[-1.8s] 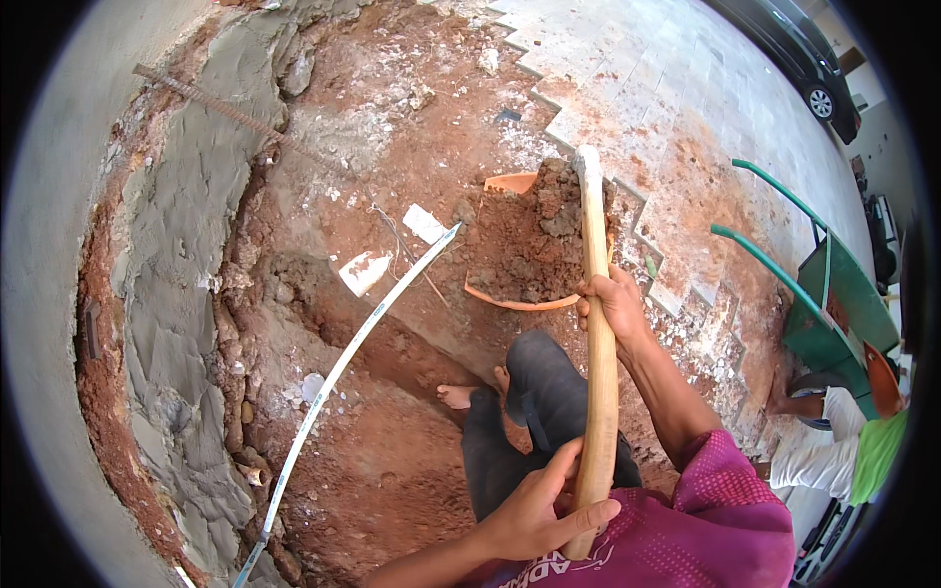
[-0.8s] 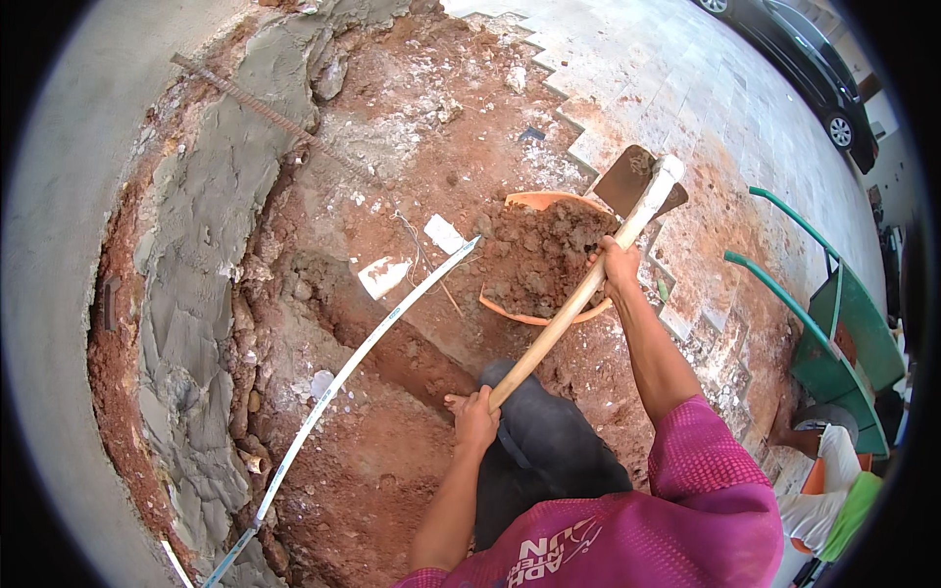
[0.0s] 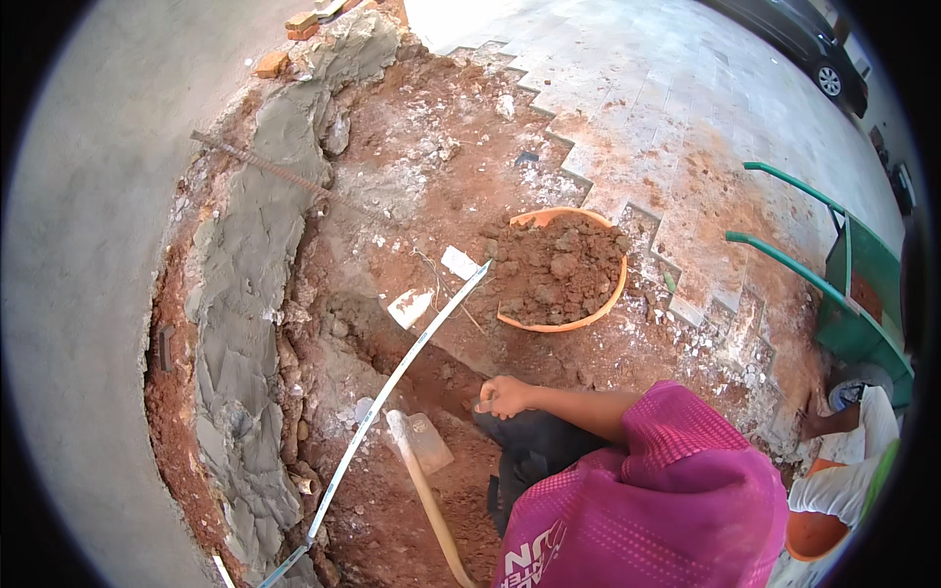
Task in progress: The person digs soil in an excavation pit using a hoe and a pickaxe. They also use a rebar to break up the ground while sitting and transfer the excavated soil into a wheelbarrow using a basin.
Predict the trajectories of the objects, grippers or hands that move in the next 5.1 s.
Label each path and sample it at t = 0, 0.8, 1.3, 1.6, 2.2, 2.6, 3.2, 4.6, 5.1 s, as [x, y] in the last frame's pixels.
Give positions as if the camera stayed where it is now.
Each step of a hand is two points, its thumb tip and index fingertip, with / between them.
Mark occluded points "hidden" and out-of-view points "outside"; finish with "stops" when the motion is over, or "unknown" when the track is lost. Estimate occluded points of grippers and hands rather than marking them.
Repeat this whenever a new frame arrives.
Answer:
orange plastic basin: [559, 270] [559, 270] [559, 270] [559, 270] [559, 270] [559, 270] [563, 266] [559, 270] [604, 197]
left hand: [493, 525]/[475, 516] [503, 397]/[486, 372] [498, 317]/[480, 293] [509, 312]/[492, 292] [507, 367]/[494, 356] [553, 346]/[550, 358] [531, 335]/[532, 349] [535, 326]/[543, 336] [506, 219]/[491, 261]
right hand: [477, 410]/[488, 407] [625, 418]/[634, 418] [626, 421]/[634, 417] [621, 402]/[626, 399] [651, 386]/[653, 390] [663, 266]/[663, 270] [592, 253]/[593, 230] [578, 221]/[590, 235] [651, 161]/[650, 195]

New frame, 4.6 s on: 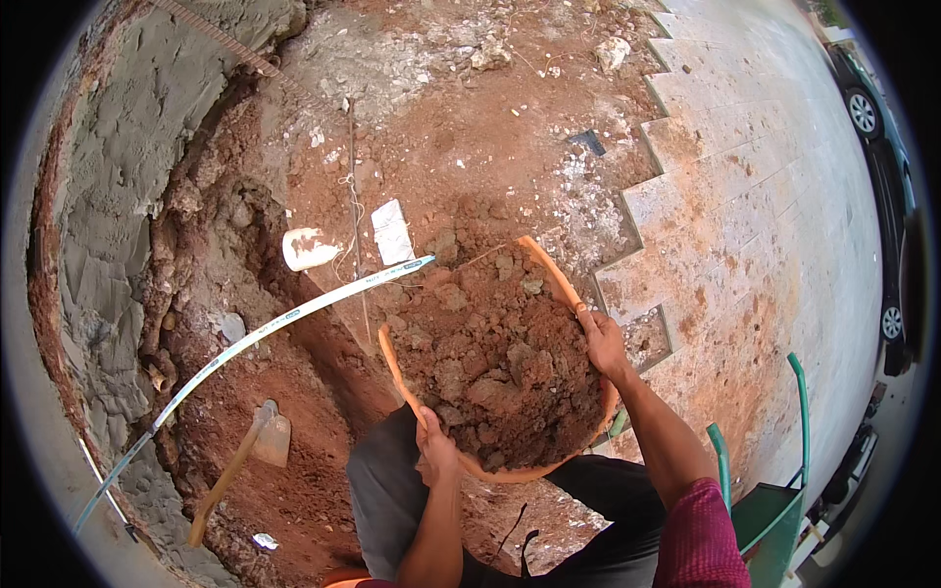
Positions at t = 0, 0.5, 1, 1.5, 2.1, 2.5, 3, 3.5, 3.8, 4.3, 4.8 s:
orange plastic basin: [500, 363] [615, 522] [805, 509] [864, 458] [848, 496] [802, 530] [774, 531] [780, 528] [785, 543] [788, 545] [788, 561]
left hand: [421, 408]/[431, 406] [324, 556]/[307, 502] [870, 456]/[792, 387] unknown
right hand: [580, 308]/[580, 328] [724, 460]/[672, 475] [806, 521]/[773, 534] [822, 497]/[805, 494] [791, 543]/[788, 530] [752, 570]/[747, 563] [732, 563]/[724, 560] [733, 564]/[723, 563] [734, 577]/[730, 571] [746, 569]/[735, 566] [793, 503]/[795, 496]

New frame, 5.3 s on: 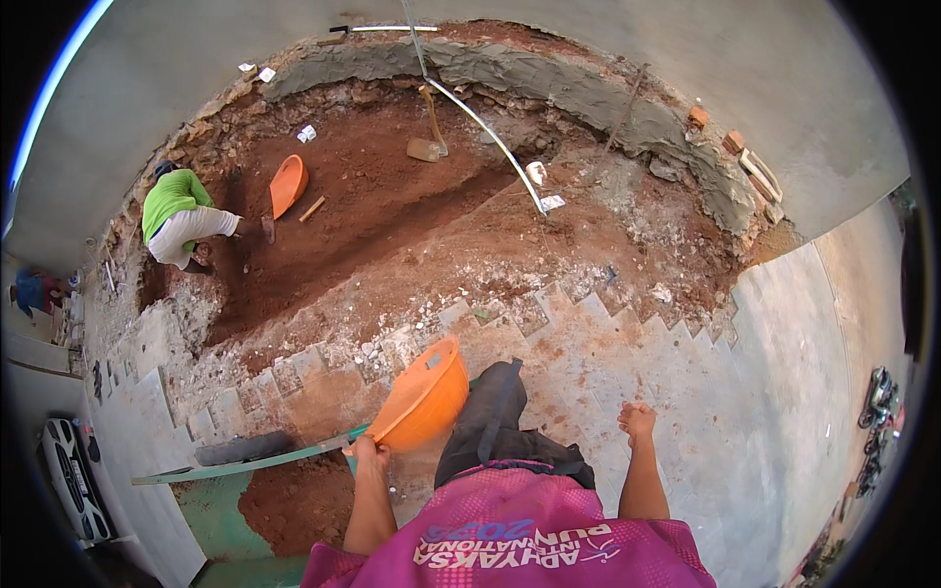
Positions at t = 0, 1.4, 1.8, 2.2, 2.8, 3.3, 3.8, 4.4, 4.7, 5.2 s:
orange plastic basin: [421, 397] [471, 152] [550, 178] [541, 262] [469, 252] [501, 290] [496, 267] [502, 241] stops
left hand: [372, 437]/[376, 430] [450, 144]/[438, 147] [472, 123]/[467, 126] [444, 100]/[447, 94] [431, 109]/[431, 107] [430, 107]/[428, 110] [423, 112]/[424, 114] [425, 106]/[419, 105] [395, 178]/[390, 185] [406, 190]/[403, 197]
right hand: [627, 404]/[630, 409] [524, 167]/[517, 186] [554, 197]/[551, 200] [511, 254]/[509, 255] [447, 248]/[448, 247] [470, 280]/[468, 282] [469, 250]/[465, 258] [478, 161]/[480, 165] [454, 181]/[459, 183] [447, 188]/[454, 189]

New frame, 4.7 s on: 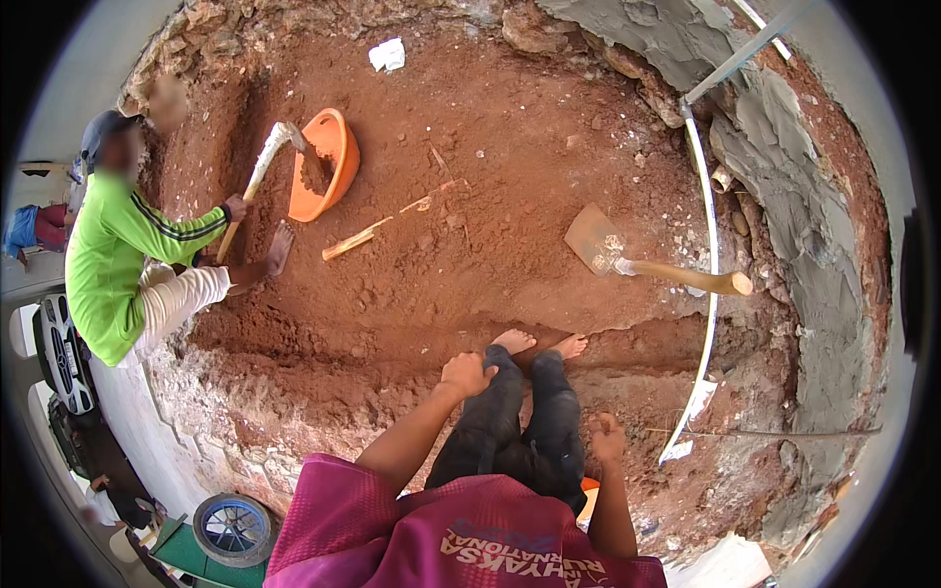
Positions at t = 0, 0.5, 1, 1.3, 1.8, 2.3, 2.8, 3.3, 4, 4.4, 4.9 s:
pickaxe with wooden handle: [394, 219] [394, 219] [394, 219] [394, 219] [394, 219] [410, 218] [421, 227] [427, 254] [634, 479] [698, 483] [750, 404]
left hand: [481, 377]/[465, 367] [491, 390]/[479, 390] [481, 418]/[478, 421] [462, 448]/[462, 451] [333, 259]/[328, 232] [340, 240]/[339, 226] [345, 258]/[340, 244] [366, 293]/[365, 284] [391, 385]/[410, 353] [544, 422]/[559, 401] [532, 392]/[535, 376]
right hand: [577, 419]/[581, 420] [559, 425]/[568, 424] [565, 414]/[573, 411] [549, 417]/[562, 403] [527, 427]/[541, 402] [522, 434]/[540, 412] [521, 427]/[536, 406] [510, 425]/[528, 414] [536, 378]/[511, 364] [650, 426]/[644, 432] [609, 362]/[599, 363]

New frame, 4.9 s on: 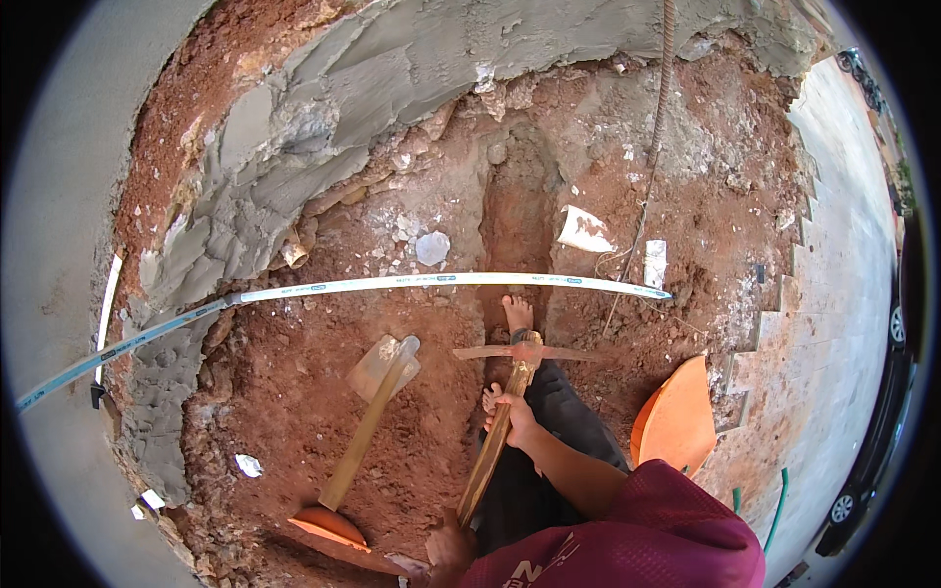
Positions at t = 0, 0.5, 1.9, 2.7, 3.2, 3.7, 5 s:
pickaxe with wooden handle: [501, 416] [494, 297] [535, 220] [540, 226] [524, 238] [535, 226] [535, 203]
left hand: [465, 524]/[454, 514] [478, 431]/[462, 420] [550, 303]/[545, 302] [553, 315]/[549, 316] [548, 318]/[545, 315] [546, 305]/[545, 303] [543, 296]/[543, 297]
right hand: [496, 395]/[496, 402] [493, 302]/[491, 303] [529, 228]/[534, 228] [534, 238]/[539, 239] [519, 243]/[530, 239] [526, 230]/[539, 225] [525, 229]/[535, 219]

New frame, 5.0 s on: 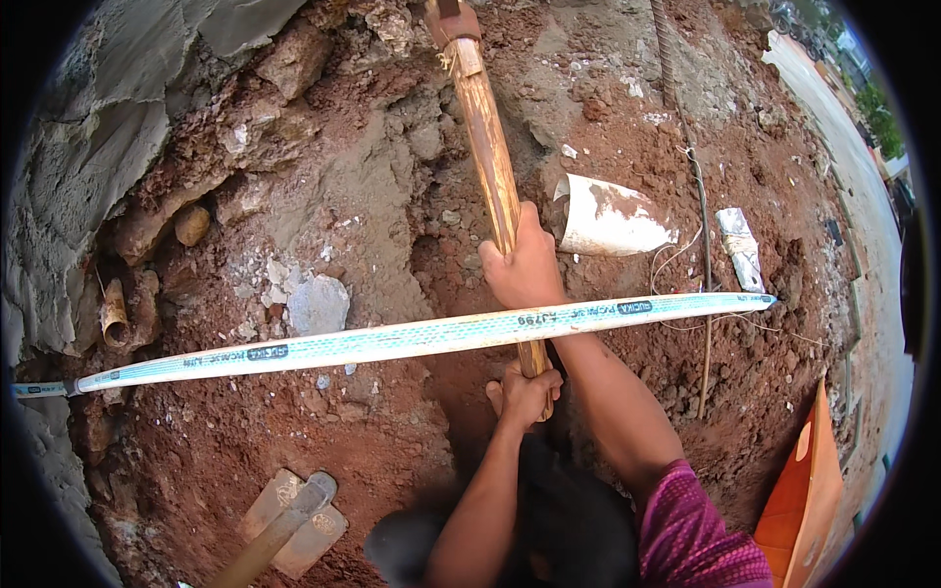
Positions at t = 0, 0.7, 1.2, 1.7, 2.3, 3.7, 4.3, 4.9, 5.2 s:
pickaxe with wooden handle: [500, 184] [504, 265] [513, 229] [492, 224] [489, 228] [494, 191] [518, 220] [489, 231] [509, 232]
left hand: [555, 374]/[555, 377] [550, 424]/[547, 423] [549, 361]/[553, 367] [543, 368]/[546, 377] [545, 398]/[545, 401] [549, 381]/[555, 381] [563, 397]/[569, 391] [537, 366]/[546, 364] [552, 382]/[557, 386]
right hand: [492, 245]/[509, 226] [491, 299]/[507, 282] [493, 251]/[516, 237] [481, 246]/[506, 236] [487, 274]/[505, 262] [494, 255]/[514, 242] [515, 274]/[532, 263] [487, 255]/[511, 242] [497, 268]/[517, 258]

